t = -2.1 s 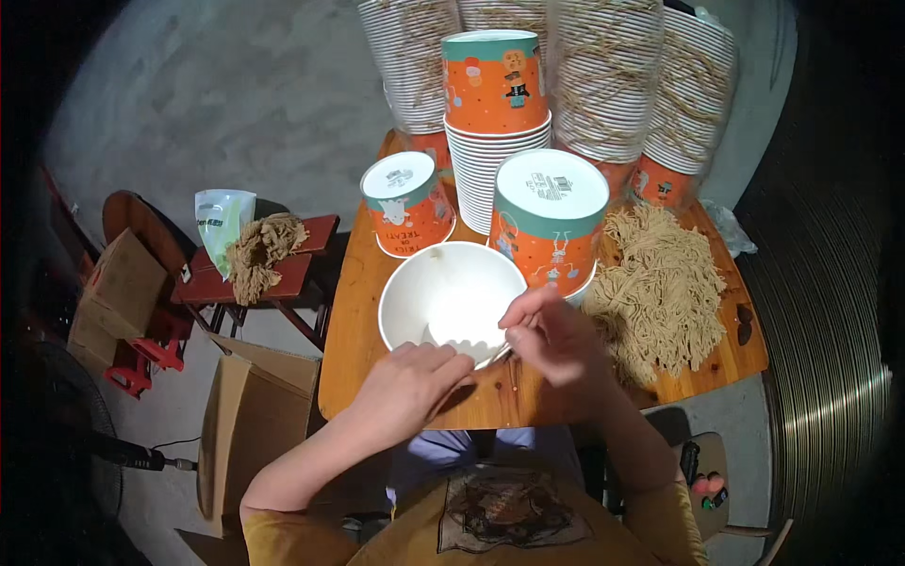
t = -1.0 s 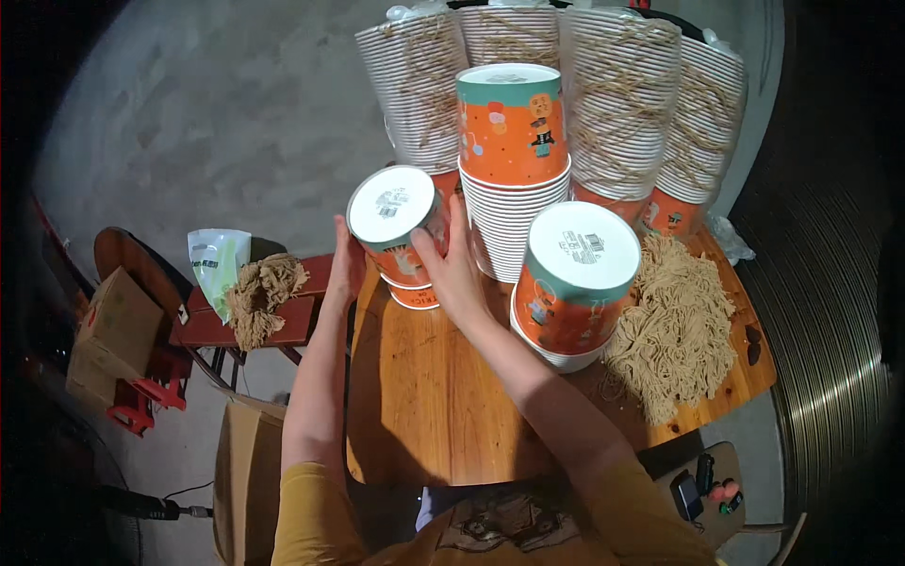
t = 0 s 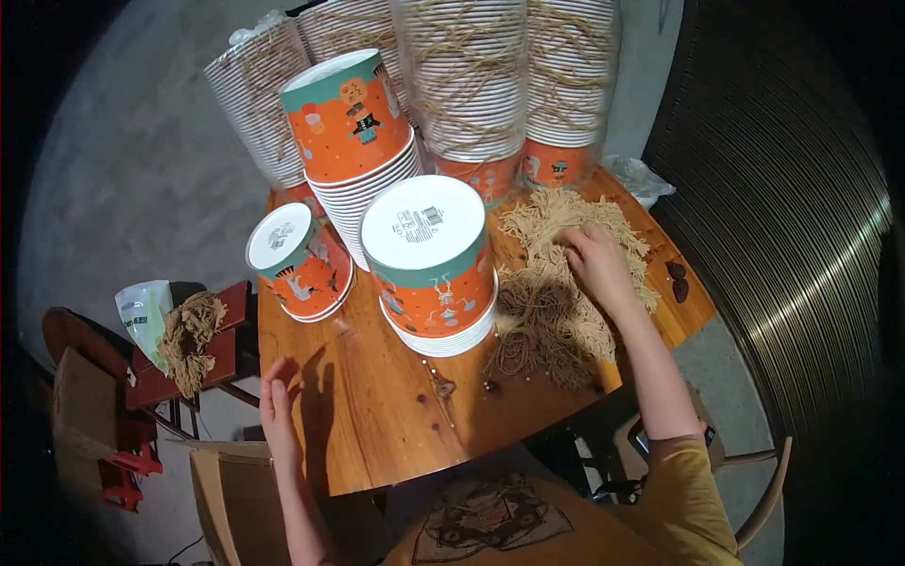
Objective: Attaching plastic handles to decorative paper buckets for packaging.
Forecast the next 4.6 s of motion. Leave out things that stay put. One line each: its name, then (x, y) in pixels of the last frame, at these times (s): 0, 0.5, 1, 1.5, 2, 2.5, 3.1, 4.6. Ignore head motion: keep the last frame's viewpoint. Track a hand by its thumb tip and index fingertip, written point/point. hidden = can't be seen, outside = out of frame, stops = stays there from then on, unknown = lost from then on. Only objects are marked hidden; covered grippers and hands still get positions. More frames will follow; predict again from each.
orange paper bucket: (430, 258) (430, 258) (423, 256) (423, 237) (425, 210) (229, 332) (342, 369) (342, 370)
left hand: (273, 379)/(284, 360) (351, 390)/(350, 369) (402, 306)/(361, 257) (398, 300)/(367, 258) (409, 314)/(375, 265) (223, 501)/(201, 453) (353, 434)/(348, 423) (469, 402)/(466, 372)
right hand: (573, 249)/(568, 237) (568, 254)/(569, 251) (457, 303)/(473, 208) (449, 279)/(472, 178) (448, 235)/(476, 152) (324, 449)/(324, 316) (557, 278)/(556, 268) (468, 402)/(463, 391)

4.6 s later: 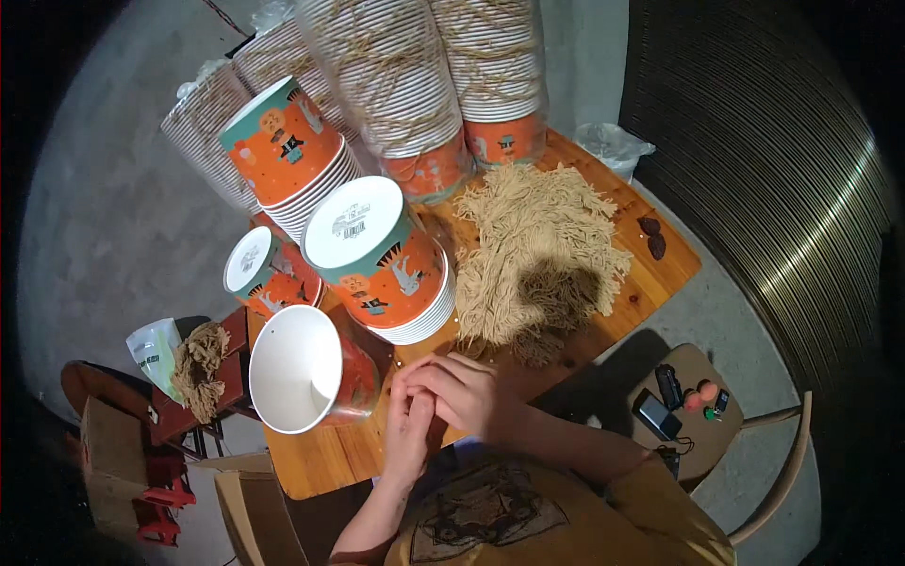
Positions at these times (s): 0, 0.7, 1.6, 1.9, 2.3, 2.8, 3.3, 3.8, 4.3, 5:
orange paper bucket: (311, 369) (311, 369) (311, 369) (311, 369) (311, 369) (311, 369) (284, 369) (303, 374) (308, 372) (316, 370)
tan string handle: hidden (376, 488) (369, 453) (484, 403) (479, 386) (461, 408) (457, 392) (438, 385) (446, 382) (369, 377)
left hand: (425, 392)/(423, 362) (359, 499)/(352, 498) (363, 477)/(363, 458) (352, 470)/(346, 455) (329, 433)/(312, 408) (376, 433)/(368, 428) (287, 393)/(285, 378) (322, 392)/(319, 365) (341, 393)/(334, 365) (350, 376)/(346, 375)
right hand: (424, 392)/(414, 381) (401, 473)/(395, 460) (380, 456)/(381, 450) (377, 451)/(376, 445) (393, 411)/(399, 411) (385, 424)/(388, 431) (372, 392)/(378, 391) (338, 372)/(340, 368) (353, 375)/(357, 369) (377, 379)/(379, 370)

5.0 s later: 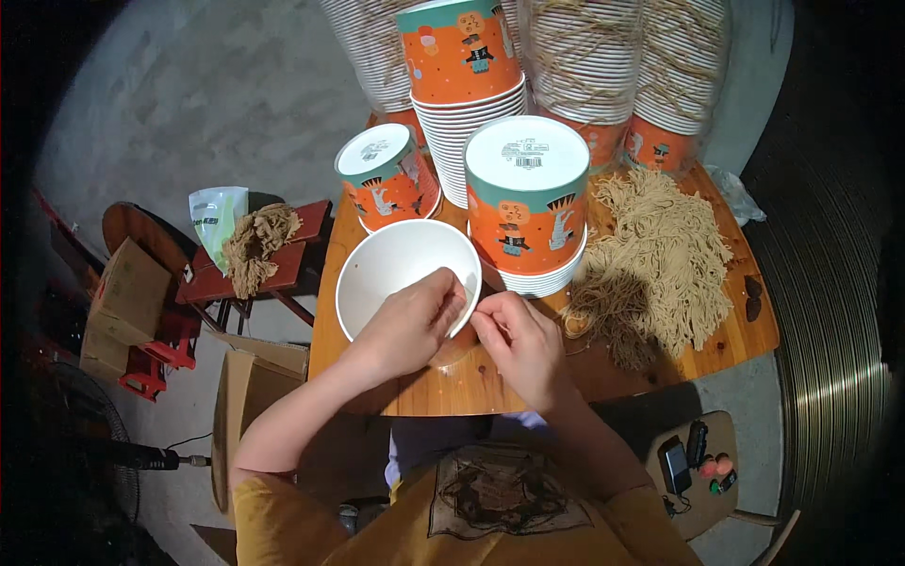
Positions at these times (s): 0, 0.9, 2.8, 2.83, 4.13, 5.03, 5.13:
orange paper bucket: (410, 286) (424, 287) (424, 287) (424, 287) (424, 287) (434, 284) (432, 285)
tan string handle: (474, 314) (466, 285) (480, 307) (480, 309) (498, 302) (511, 302) (514, 301)
left hand: (454, 305)/(448, 302) (474, 304)/(471, 299) (474, 300)/(476, 306) (473, 300)/(476, 305) (486, 313)/(485, 286) (487, 301)/(488, 288) (490, 301)/(490, 292)
right hand: (481, 319)/(488, 311) (471, 286)/(464, 286) (486, 317)/(501, 314) (481, 322)/(497, 319) (499, 313)/(504, 296) (507, 308)/(512, 304) (508, 307)/(513, 304)

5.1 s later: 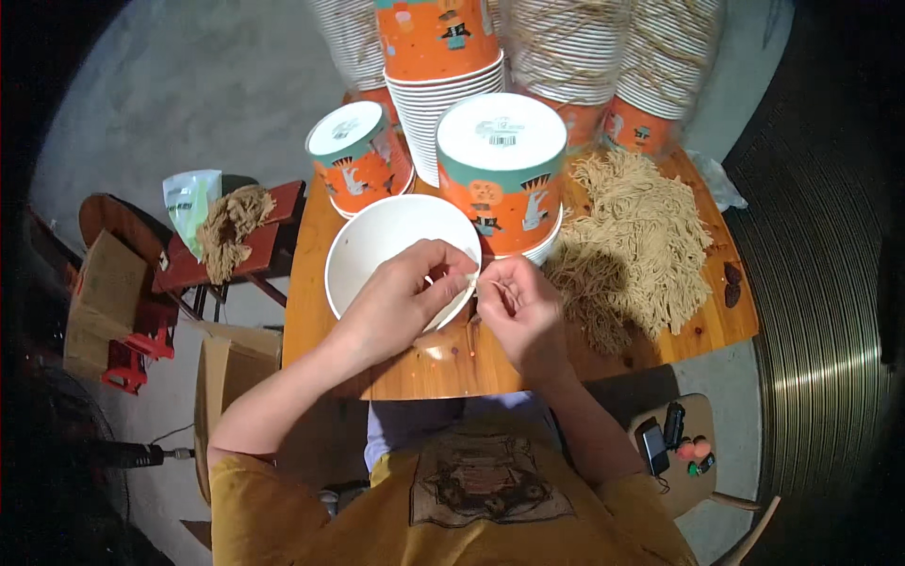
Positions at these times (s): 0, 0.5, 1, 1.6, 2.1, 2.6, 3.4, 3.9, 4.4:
tan string handle: (486, 282) (479, 288) (473, 290) (477, 292) (474, 291) (474, 287) (468, 283) (470, 288) (467, 278)
left hand: (463, 281)/(462, 272) (456, 292)/(455, 276) (452, 301)/(463, 268) (453, 292)/(446, 281) (452, 289)/(446, 271) (460, 294)/(460, 266) (461, 285)/(454, 262) (461, 288)/(460, 276) (458, 276)/(457, 272)
right hand: (481, 288)/(486, 284) (476, 297)/(485, 288) (472, 301)/(480, 291) (468, 303)/(476, 291) (467, 301)/(476, 291) (467, 297)/(476, 286) (474, 291)/(477, 278) (485, 283)/(472, 286) (482, 282)/(471, 283)

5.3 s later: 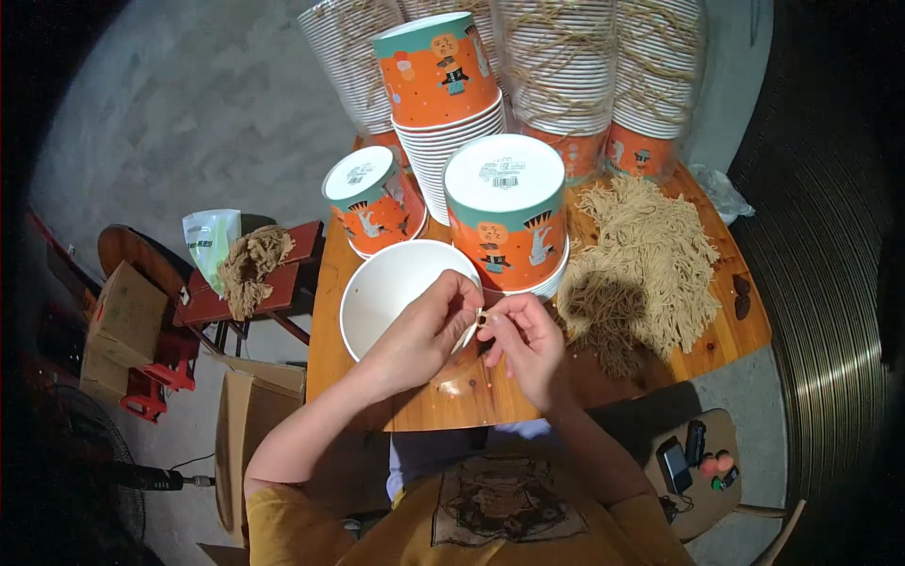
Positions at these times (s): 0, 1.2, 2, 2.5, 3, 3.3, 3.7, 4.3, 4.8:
tan string handle: (481, 317) (471, 323) (475, 325) (483, 325) (485, 325) (488, 330) (479, 325) (464, 339) (535, 347)
left hand: (472, 311)/(469, 304) (454, 309)/(452, 308) (462, 311)/(459, 309) (463, 306)/(457, 305) (456, 304)/(447, 305) (460, 304)/(448, 305) (451, 307)/(442, 308) (416, 375)/(401, 359) (424, 369)/(428, 356)
right hand: (495, 319)/(490, 316) (484, 330)/(480, 325) (483, 335)/(481, 330) (471, 326)/(481, 303) (480, 330)/(490, 319) (485, 339)/(498, 316) (490, 340)/(493, 336) (492, 331)/(489, 314) (417, 361)/(404, 343)

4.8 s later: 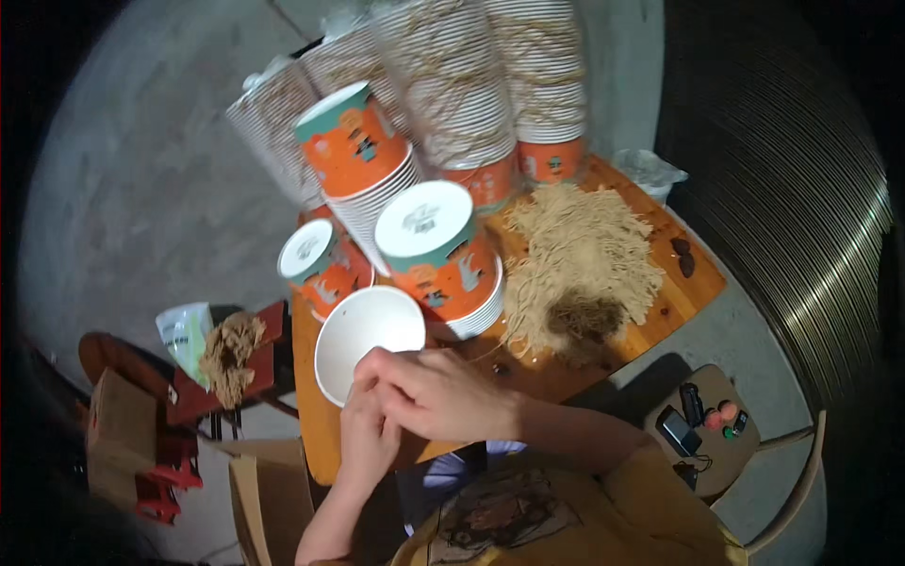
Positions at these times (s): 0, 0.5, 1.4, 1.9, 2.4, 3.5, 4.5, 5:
orange paper bucket: (372, 347) (367, 358) (385, 376) (351, 371) (293, 376) (341, 368) (332, 359) (329, 357)
tan string handle: (478, 355) (377, 359) (348, 391) (380, 323) (381, 350) (374, 343) (361, 341) (360, 338)
left hand: (397, 403)/(398, 391) (355, 416)/(355, 408) (401, 438)/(389, 436) (310, 396)/(320, 397) outside (400, 405)/(380, 390) (375, 400)/(371, 356) (386, 394)/(383, 362)
right hand: (381, 391)/(367, 377) (407, 310)/(391, 309) (339, 327)/(325, 331) (500, 256)/(481, 231) (472, 303)/(466, 305) (464, 300)/(459, 298) (400, 380)/(403, 374) (404, 384)/(407, 384)

